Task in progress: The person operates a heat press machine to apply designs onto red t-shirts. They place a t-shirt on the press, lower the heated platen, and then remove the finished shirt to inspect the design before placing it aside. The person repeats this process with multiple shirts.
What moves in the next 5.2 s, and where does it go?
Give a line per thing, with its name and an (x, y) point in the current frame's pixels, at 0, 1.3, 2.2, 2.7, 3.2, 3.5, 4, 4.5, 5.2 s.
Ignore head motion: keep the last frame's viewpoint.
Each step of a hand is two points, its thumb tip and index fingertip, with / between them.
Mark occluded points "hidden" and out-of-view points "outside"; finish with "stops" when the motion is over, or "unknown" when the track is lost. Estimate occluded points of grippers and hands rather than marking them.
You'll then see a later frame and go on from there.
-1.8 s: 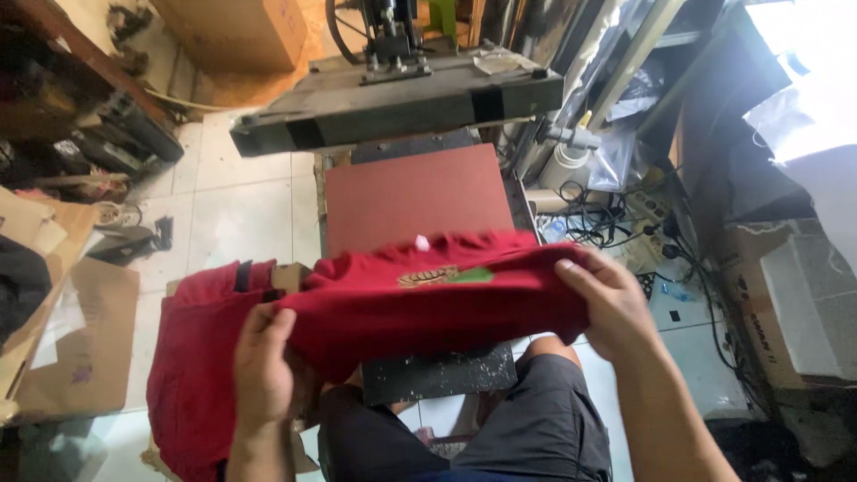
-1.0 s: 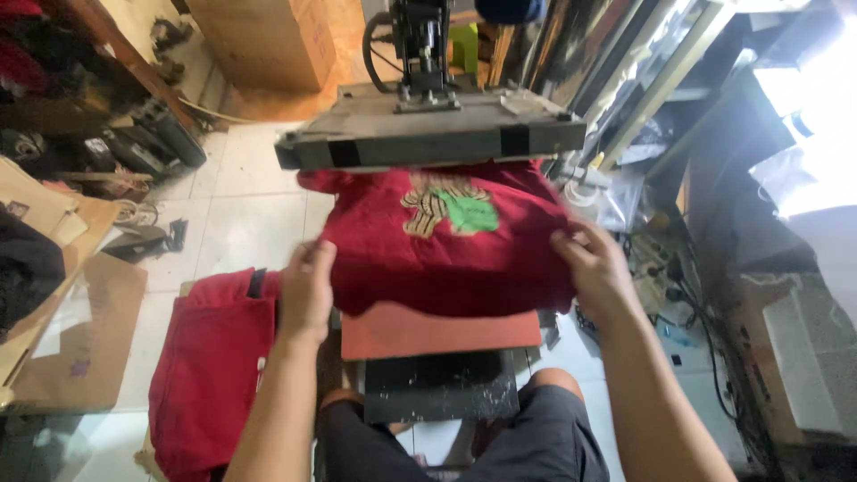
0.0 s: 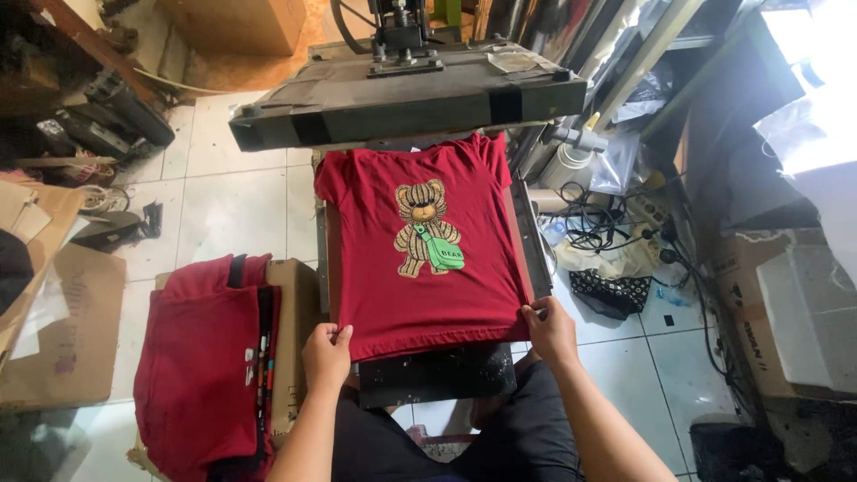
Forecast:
red t-shirt with striped bear and green bag print: (428, 248) (406, 191) stops
sliding heat press tray with reddish pad: (428, 252) (418, 232) (415, 192) stops
left hand: (350, 327)/(338, 331) (346, 352)/(354, 352) (351, 293)/(347, 293) (378, 290)/(373, 276) (352, 316)/(350, 282) (424, 224)/(409, 169) (399, 122)/(393, 79) unknown
right hand: (525, 308)/(531, 307) (531, 333)/(526, 330) (505, 268)/(506, 264) (486, 269)/(491, 247) (514, 289)/(510, 258) (438, 208)/(450, 144) (434, 152)/(439, 71) outside outside

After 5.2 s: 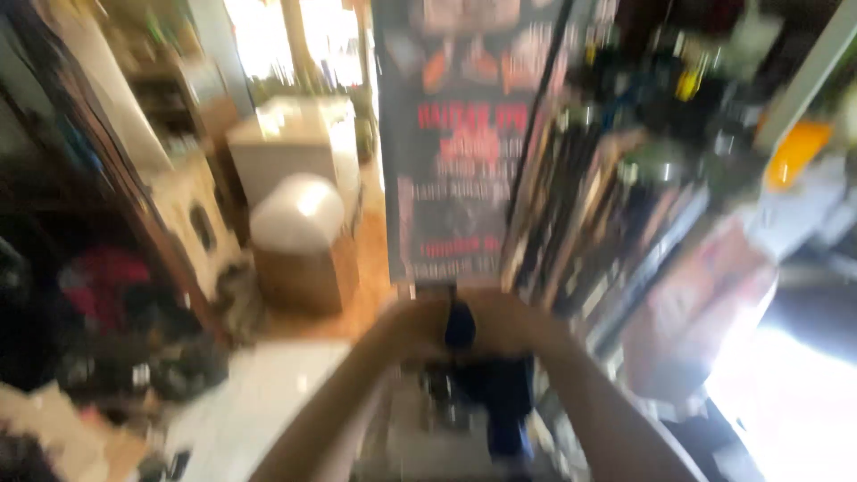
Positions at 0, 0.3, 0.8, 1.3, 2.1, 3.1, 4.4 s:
heat press handle wrapped in navy cloth: (462, 335) (460, 338) (461, 350) outside outside stops
grey heat press upper platen: (435, 449) (452, 445) (450, 451) (445, 467) outside stops
left hand: (469, 360)/(458, 319) (457, 360)/(451, 323) (448, 374)/(446, 335) outside outside outside outside
right hand: (440, 369)/(440, 314) (446, 366)/(443, 311) (441, 384)/(446, 324) outside/(448, 474) outside outside outside

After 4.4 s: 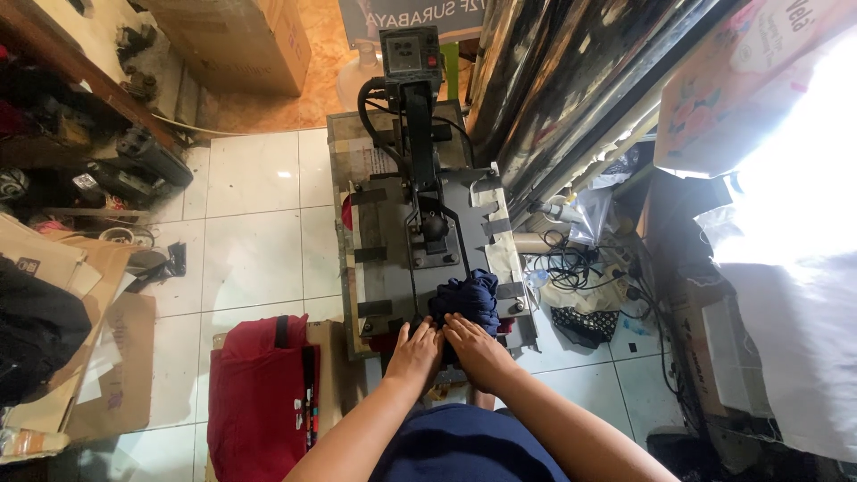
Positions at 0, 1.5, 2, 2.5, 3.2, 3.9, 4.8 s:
heat press handle wrapped in navy cloth: (459, 308) (465, 245) (453, 133) (456, 120) (479, 115) stops
grey heat press upper platen: (431, 257) (427, 240) (430, 221) (434, 223) (438, 230) stops
sliding heat press tray with reddish pad: (439, 304) (439, 304) (439, 304) (439, 304) (439, 304) (439, 304) (435, 282)
left hand: (418, 357)/(436, 338) (447, 285)/(448, 270) (444, 22)/(423, 72) outside/(426, 50) (430, 320)/(428, 304) (415, 355)/(410, 347) (378, 331)/(359, 330)
right hand: (454, 353)/(442, 331) (442, 302)/(448, 251) (424, 84)/(426, 41) (416, 67)/(441, 15) (495, 306)/(490, 293) (481, 354)/(483, 335) (498, 310)/(509, 313)

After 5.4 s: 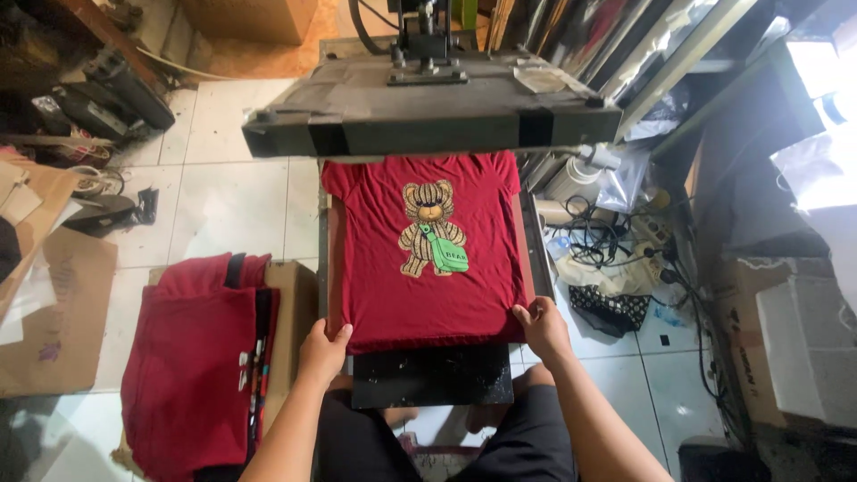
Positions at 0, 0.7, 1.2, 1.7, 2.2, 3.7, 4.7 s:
red t-shirt with striped bear and green bag print: (431, 249) (431, 253) (433, 256) (433, 287) (433, 285) (434, 289) (448, 333)
left hand: (351, 324)/(327, 322) (351, 334)/(332, 320) (345, 324)/(344, 323) (348, 368)/(343, 364) (348, 366)/(336, 354) (352, 326)/(353, 319) (312, 330)/(288, 357)
right hand: (513, 308)/(528, 315) (517, 317)/(534, 307) (534, 307)/(540, 303) (529, 348)/(537, 331) (523, 356)/(527, 340) (527, 305)/(532, 302) (585, 325)/(594, 298)

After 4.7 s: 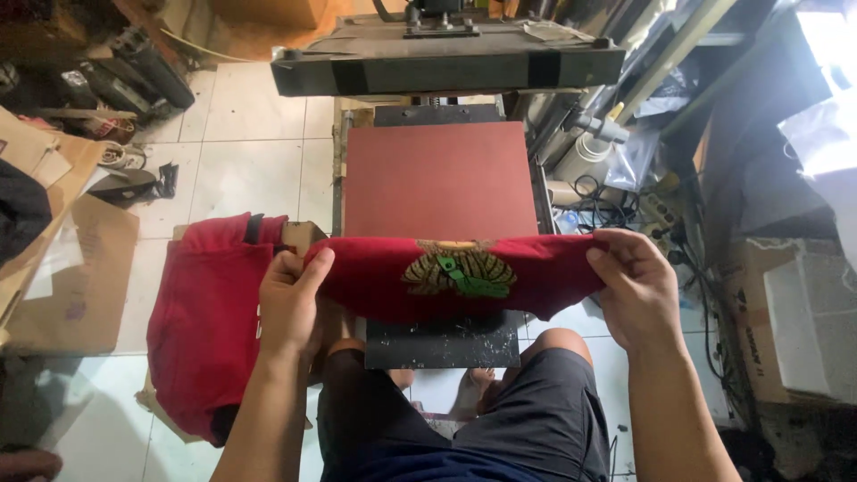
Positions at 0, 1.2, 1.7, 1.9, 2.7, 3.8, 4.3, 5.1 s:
red t-shirt with striped bear and green bag print: (458, 274) (244, 243) stops
red t-shirt with orange-hat bear and white letters: (208, 325) (208, 325) (208, 325) (208, 325) (174, 331) (445, 263) (410, 309) (417, 322)
left hand: (332, 256)/(310, 280) (41, 229)/(37, 235) (179, 325)/(178, 326) (274, 357)/(257, 346) (191, 354)/(188, 351) (375, 284)/(353, 254) (401, 227)/(404, 238) (378, 292)/(375, 290)
right hand: (589, 256)/(598, 231) (300, 213)/(299, 214) (322, 319)/(315, 311) (310, 340)/(309, 339) (299, 336)/(298, 336) (504, 213)/(504, 214) (401, 330)/(421, 280) (460, 291)/(447, 285)

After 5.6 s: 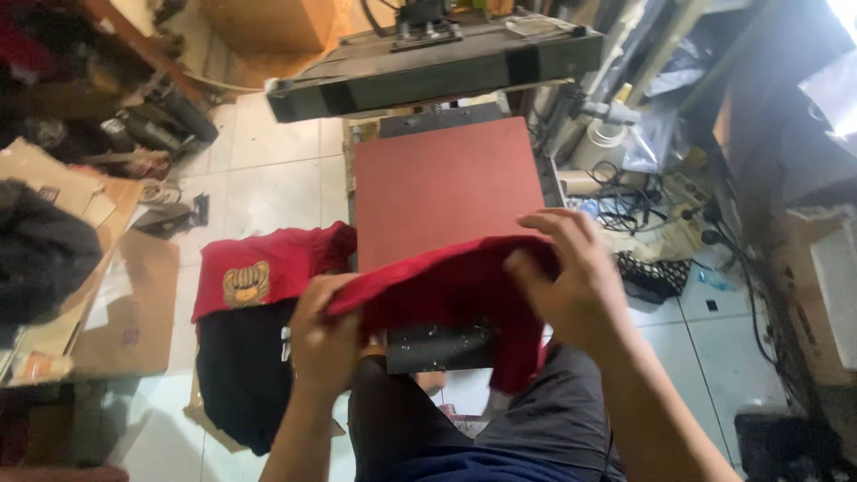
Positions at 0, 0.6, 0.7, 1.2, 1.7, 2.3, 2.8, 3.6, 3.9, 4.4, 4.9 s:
red t-shirt with orange-hat bear and white letters: (449, 295) (485, 305) (463, 292) (446, 336) (410, 111) (449, 212) (448, 219) (453, 243) (457, 253) (440, 169) (445, 209)
left hand: (363, 298)/(361, 283) (420, 316)/(416, 301) (374, 284)/(375, 279) (308, 349)/(312, 358) (260, 121)/(260, 94) (383, 305)/(392, 296) (380, 322)/(388, 310) (325, 281)/(324, 265) (316, 192)/(318, 197) (339, 193)/(341, 206) (385, 288)/(380, 285)
right hand: (517, 257)/(522, 222) (531, 271)/(498, 233) (554, 249)/(530, 210) (628, 328)/(607, 327) (622, 61)/(623, 40) (536, 295)/(529, 281) (520, 299)/(528, 289) (603, 251)/(599, 227) (591, 174)/(595, 153) (577, 170)/(582, 157) (527, 279)/(529, 270)

